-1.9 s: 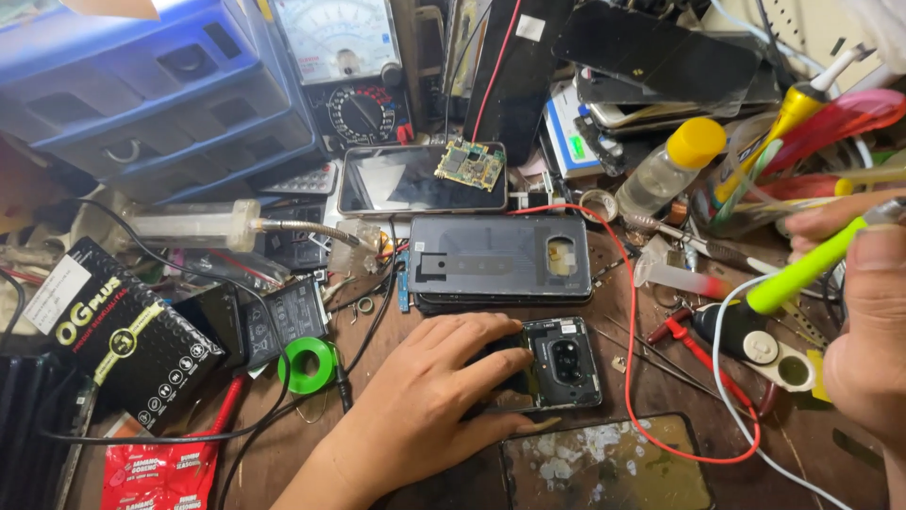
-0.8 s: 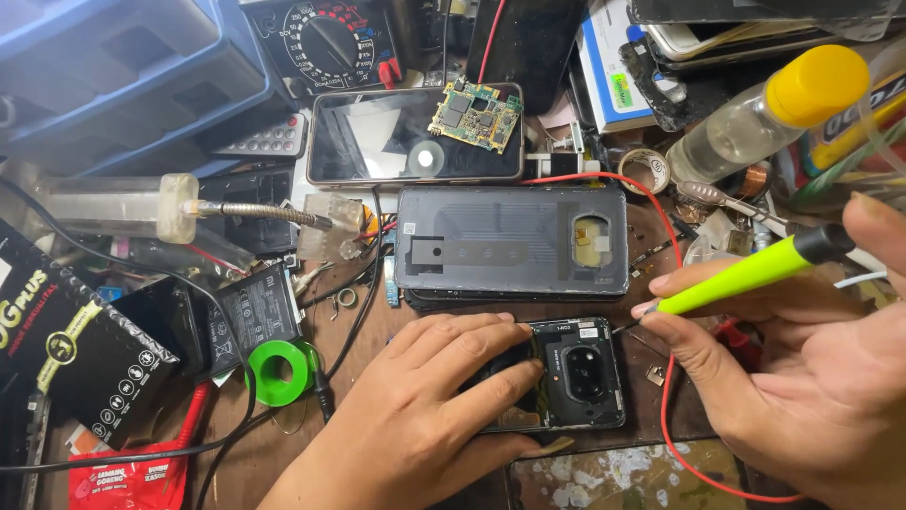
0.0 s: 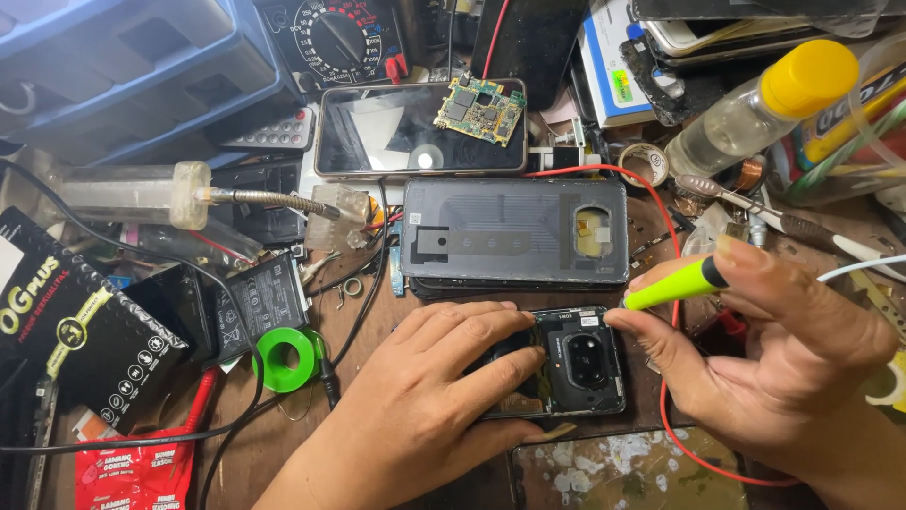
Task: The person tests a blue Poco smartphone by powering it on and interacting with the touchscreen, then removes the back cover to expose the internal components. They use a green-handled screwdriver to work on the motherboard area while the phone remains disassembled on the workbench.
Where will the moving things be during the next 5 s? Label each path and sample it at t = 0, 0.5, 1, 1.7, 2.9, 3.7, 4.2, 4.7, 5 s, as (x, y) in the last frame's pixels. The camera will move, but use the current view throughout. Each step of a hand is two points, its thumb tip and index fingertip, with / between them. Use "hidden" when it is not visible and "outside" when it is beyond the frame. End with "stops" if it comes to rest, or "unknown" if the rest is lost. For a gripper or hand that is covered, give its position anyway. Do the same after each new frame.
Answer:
green-handled screwdriver: (679, 283) (679, 291) (660, 294) (680, 268) (677, 287) (672, 276) (686, 277) (681, 285) (683, 285)
left hand: (551, 430)/(534, 357) (549, 440)/(537, 365) (549, 431)/(535, 360) (553, 437)/(537, 357) (549, 441)/(532, 366) (549, 445)/(532, 365) (565, 476)/(559, 383) unknown
right hand: (620, 313)/(722, 246) (648, 335)/(745, 264) (656, 314)/(718, 274) (724, 257)/(707, 224) (687, 316)/(690, 244) (702, 275)/(686, 219) (706, 296)/(699, 220) (706, 285)/(695, 225) (714, 290)/(704, 221)

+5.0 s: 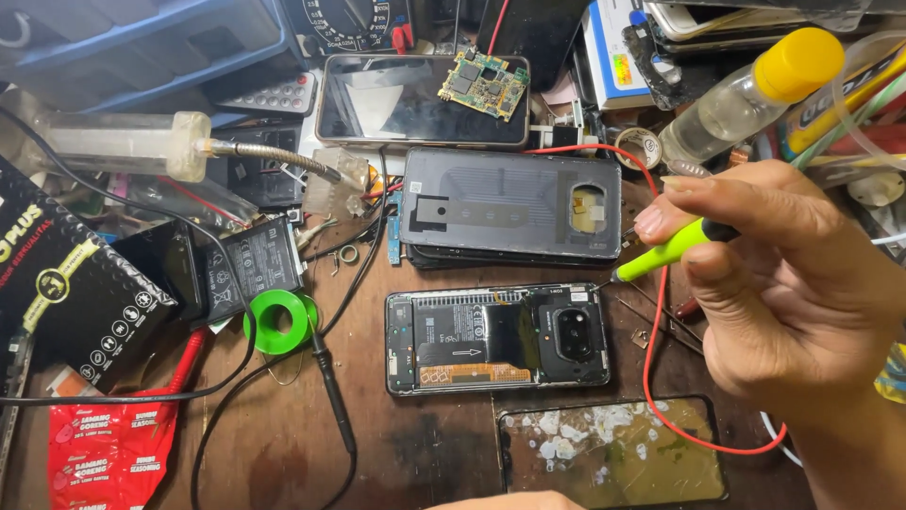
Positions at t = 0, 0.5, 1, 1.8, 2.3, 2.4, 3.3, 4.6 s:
green-handled screwdriver: (668, 251) (671, 255) (670, 253) (671, 267) (657, 274) (662, 261) (662, 244) (664, 249)
left hand: (506, 498)/outside (463, 241)/(468, 264) (510, 289)/(515, 317) unknown
right hand: (697, 255)/(690, 191) (704, 259)/(699, 194) (699, 256)/(697, 191) (671, 292)/(694, 218) (678, 286)/(676, 248) (689, 278)/(672, 230) (710, 263)/(686, 217) (709, 265)/(685, 209)

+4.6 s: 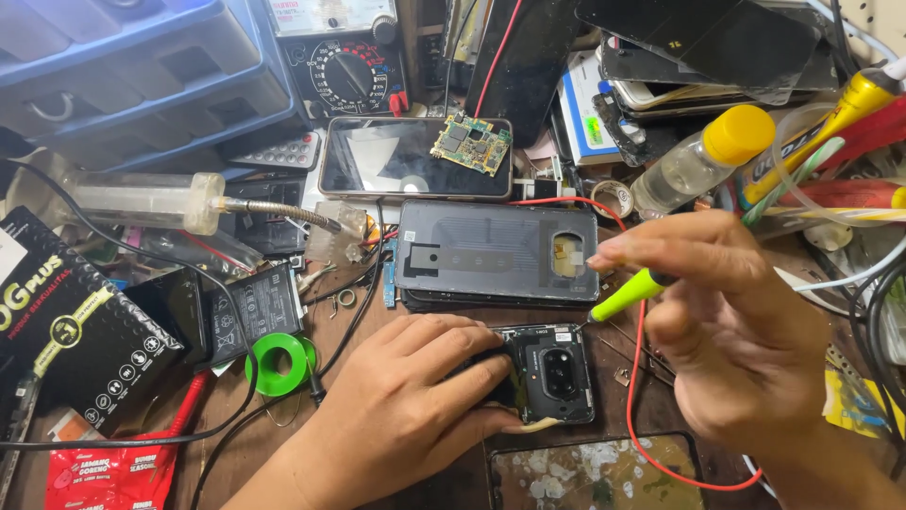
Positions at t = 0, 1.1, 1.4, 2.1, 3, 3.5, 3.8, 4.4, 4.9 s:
green-handled screwdriver: (631, 290) (636, 279) (676, 257) (636, 289) (625, 329) (628, 315) (628, 309) (627, 317) (619, 330)
right hand: (670, 305)/(647, 255) (628, 301)/(656, 230) (660, 276)/(709, 192) (621, 310)/(650, 242) (655, 342)/(646, 314) (665, 339)/(632, 297) (669, 326)/(633, 293) (675, 326)/(636, 301) (657, 362)/(637, 321)

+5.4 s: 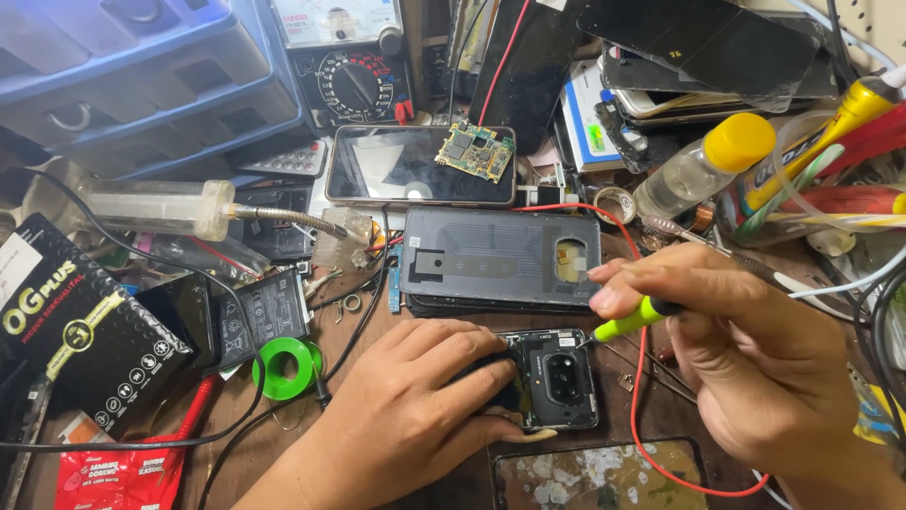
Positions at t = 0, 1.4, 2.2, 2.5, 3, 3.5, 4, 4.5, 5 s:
right hand: (683, 331)/(641, 293) (660, 346)/(629, 288) (656, 360)/(639, 315) (658, 353)/(642, 314) (670, 327)/(635, 292) (659, 351)/(637, 296) (658, 329)/(644, 289) (660, 326)/(636, 274) (641, 336)/(640, 288)

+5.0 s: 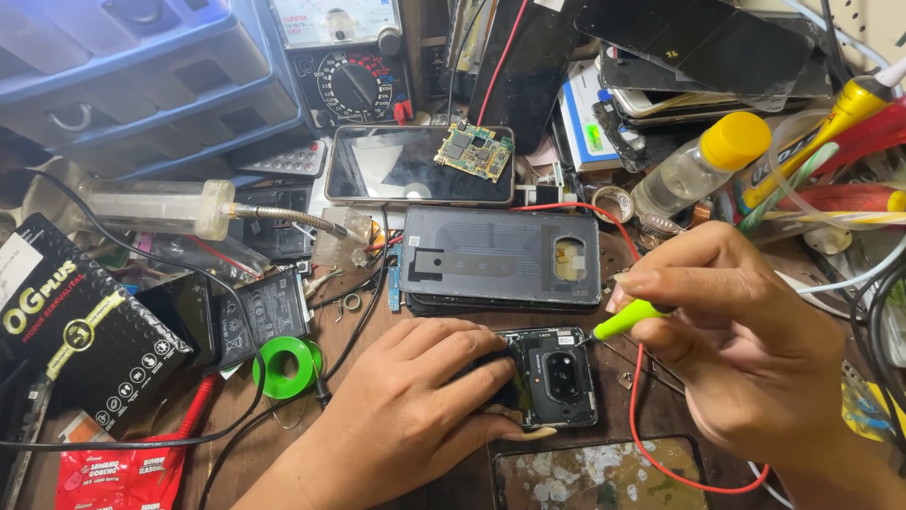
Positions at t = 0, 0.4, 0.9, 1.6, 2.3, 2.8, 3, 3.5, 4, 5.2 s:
green-handled screwdriver: (631, 315) (633, 304) (673, 250) (644, 248) (665, 289) (633, 311) (632, 311) (602, 342) (613, 337) (606, 316)
left hand: (528, 424)/(506, 371) (525, 422)/(505, 371) (531, 424)/(508, 363) (553, 379)/(520, 256) (550, 446)/(525, 362) (544, 447)/(520, 390) (546, 445)/(520, 391) (549, 444)/(519, 391) (549, 444)/(519, 390) (496, 438)/(498, 373)
right hand: (640, 334)/(638, 286) (633, 328)/(642, 267) (682, 258)/(739, 213) (647, 252)/(706, 229) (663, 297)/(711, 239) (625, 317)/(655, 273) (624, 312)/(650, 271) (584, 384)/(609, 318) (629, 361)/(609, 311) (644, 339)/(608, 296)

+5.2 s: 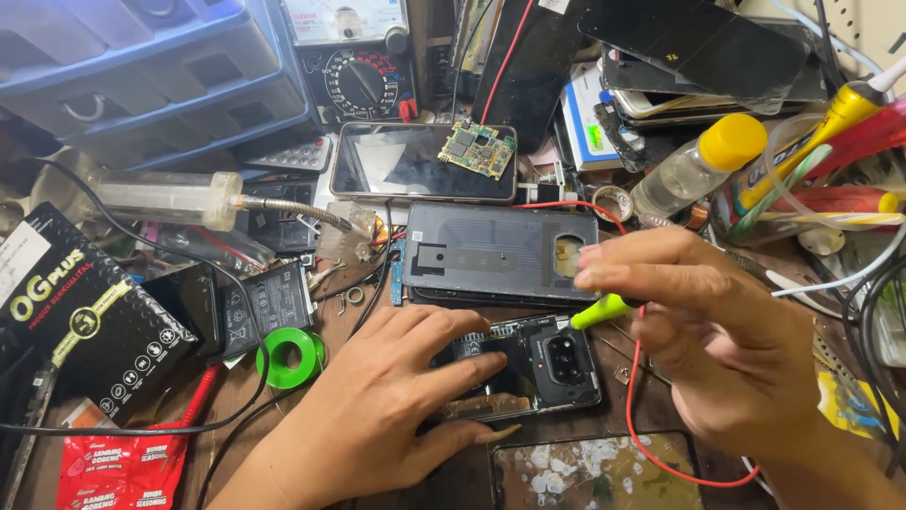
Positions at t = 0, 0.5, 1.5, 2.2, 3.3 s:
right hand: (643, 330)/(608, 288) (636, 339)/(619, 308) (656, 314)/(612, 276) (650, 324)/(608, 280) (638, 312)/(613, 272)

